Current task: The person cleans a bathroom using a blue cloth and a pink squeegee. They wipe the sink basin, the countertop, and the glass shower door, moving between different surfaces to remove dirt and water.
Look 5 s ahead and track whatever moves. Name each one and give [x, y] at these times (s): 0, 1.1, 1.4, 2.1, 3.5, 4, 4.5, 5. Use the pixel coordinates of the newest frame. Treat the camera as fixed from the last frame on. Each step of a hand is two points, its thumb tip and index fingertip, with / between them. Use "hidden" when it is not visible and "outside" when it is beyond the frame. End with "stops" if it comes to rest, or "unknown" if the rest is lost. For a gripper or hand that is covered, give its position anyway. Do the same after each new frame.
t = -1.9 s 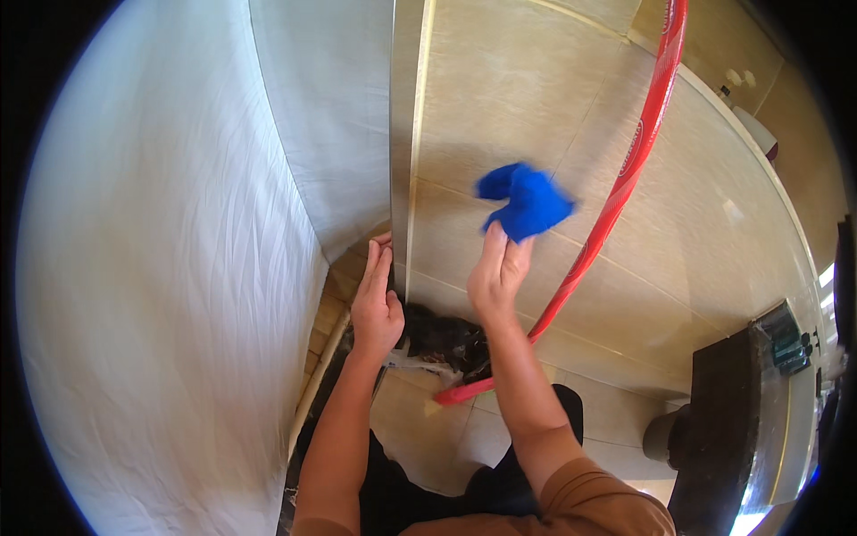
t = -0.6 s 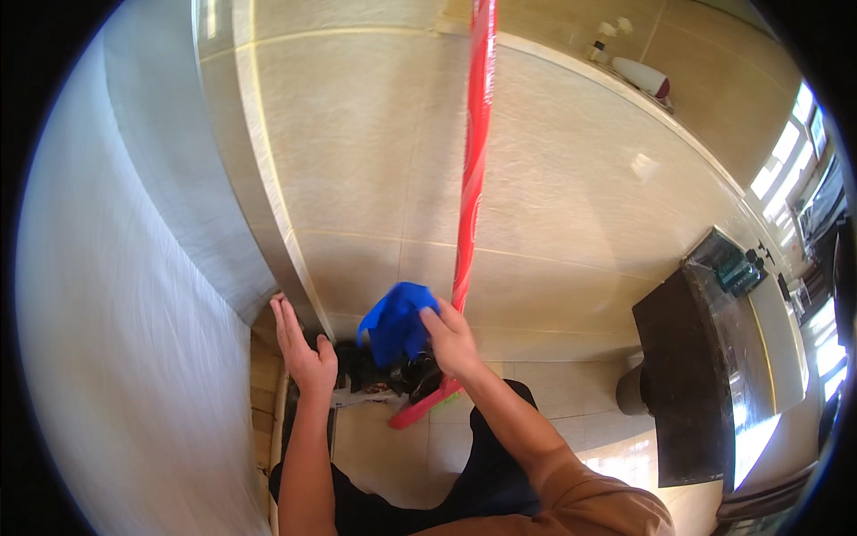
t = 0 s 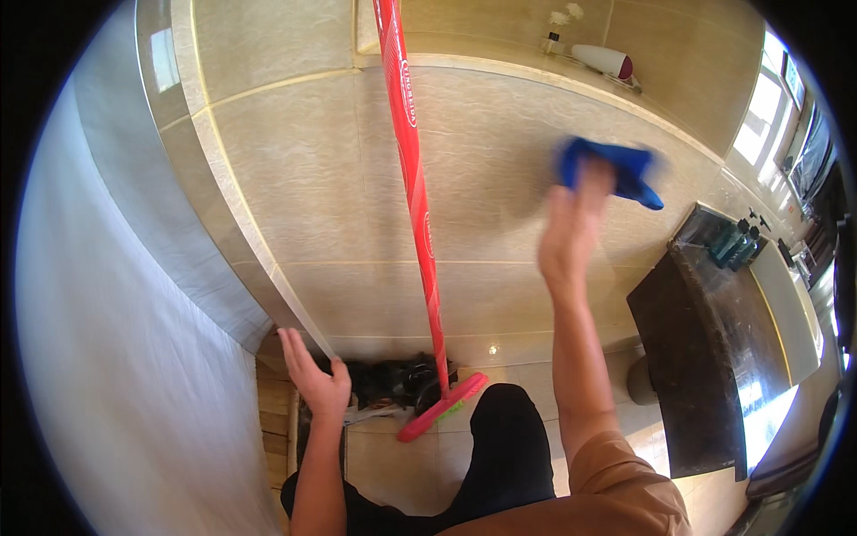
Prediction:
blue cloth: [609, 167] [441, 214] [361, 152] [416, 295] [579, 212] [483, 339] [642, 162] [581, 176]
pink broom with long red handle: [423, 239] [383, 282] [324, 323] [265, 331] [316, 252] [312, 256] [342, 315] [342, 315]
left hand: [329, 359]/[292, 328] [429, 362]/[429, 357] [405, 379]/[406, 374] [376, 377]/[376, 372] [396, 345]/[387, 332] [406, 344]/[382, 309] [504, 181]/[525, 134] [505, 180]/[522, 125]
right hand: [560, 191]/[575, 168] [456, 236]/[434, 213] [359, 197]/[332, 171] [431, 317]/[413, 304] [545, 240]/[546, 220] [497, 361]/[490, 354] [617, 162]/[631, 133] [536, 208]/[548, 197]

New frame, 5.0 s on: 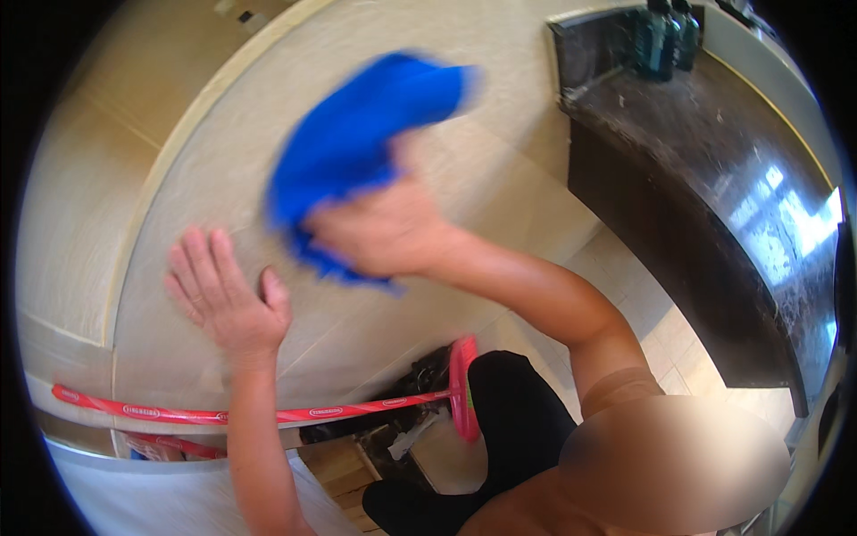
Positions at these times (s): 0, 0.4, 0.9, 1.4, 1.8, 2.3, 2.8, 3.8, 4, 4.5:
blue cloth: [355, 147] [523, 223] [521, 281] [528, 250] [592, 224] [578, 214] [547, 236] [521, 37] [581, 33] outside
left hand: [266, 268]/[212, 227] [261, 270]/[208, 234] [261, 268]/[210, 230] [250, 272]/[203, 237] [256, 276]/[195, 241] [260, 273]/[206, 233] [273, 264]/[217, 226] [279, 261]/[230, 222] unknown
right hand: [332, 243]/[332, 220] [483, 238]/[518, 211] [516, 253]/[544, 250] [524, 238]/[549, 231] [614, 194]/[617, 191] [601, 180]/[592, 172] [524, 227]/[550, 212] [487, 37]/outside [549, 12]/[596, 10] outside

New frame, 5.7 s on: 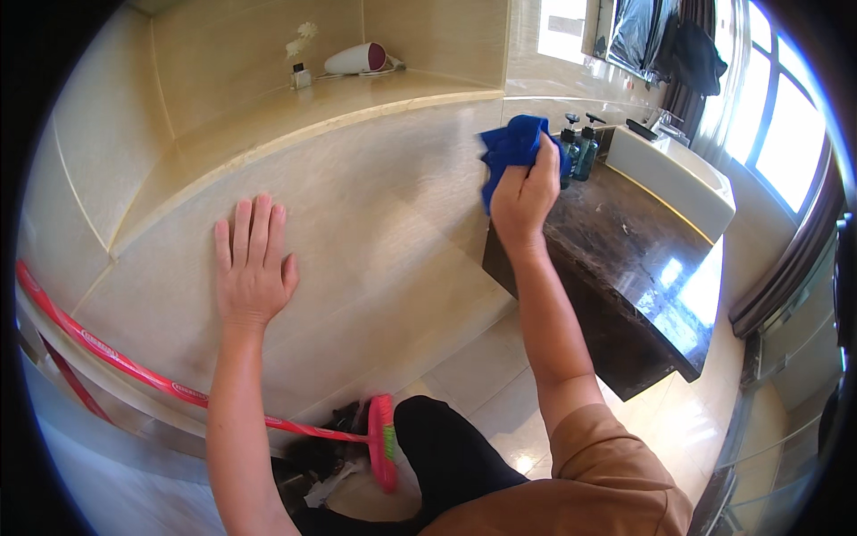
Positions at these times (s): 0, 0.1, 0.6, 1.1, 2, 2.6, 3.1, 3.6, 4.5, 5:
blue cloth: [513, 154] [523, 149] [589, 271] [608, 280] [570, 305] [608, 346] [567, 337] [602, 372] [407, 397] [392, 448]
right hand: [517, 161]/[521, 133] [511, 169]/[516, 150] [596, 265]/[604, 257] [592, 289]/[594, 260] [550, 294]/[552, 277] [597, 354]/[605, 337] [561, 351]/[557, 342] [605, 376]/[603, 369] [423, 393]/[415, 384] [396, 466]/[387, 458]

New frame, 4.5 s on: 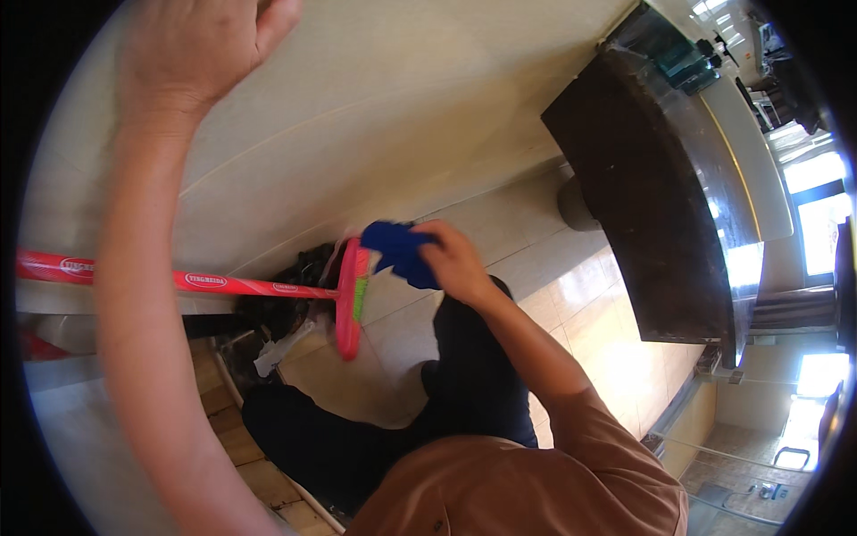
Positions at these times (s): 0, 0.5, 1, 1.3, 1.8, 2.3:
blue cloth: [402, 252] [369, 316] [345, 408] [406, 423] [616, 349] [726, 298]
right hand: [425, 251]/[416, 236] [371, 343]/[361, 330] [360, 405]/[350, 396] [427, 420]/[416, 408] [637, 366]/[639, 354] [716, 345]/[724, 321]

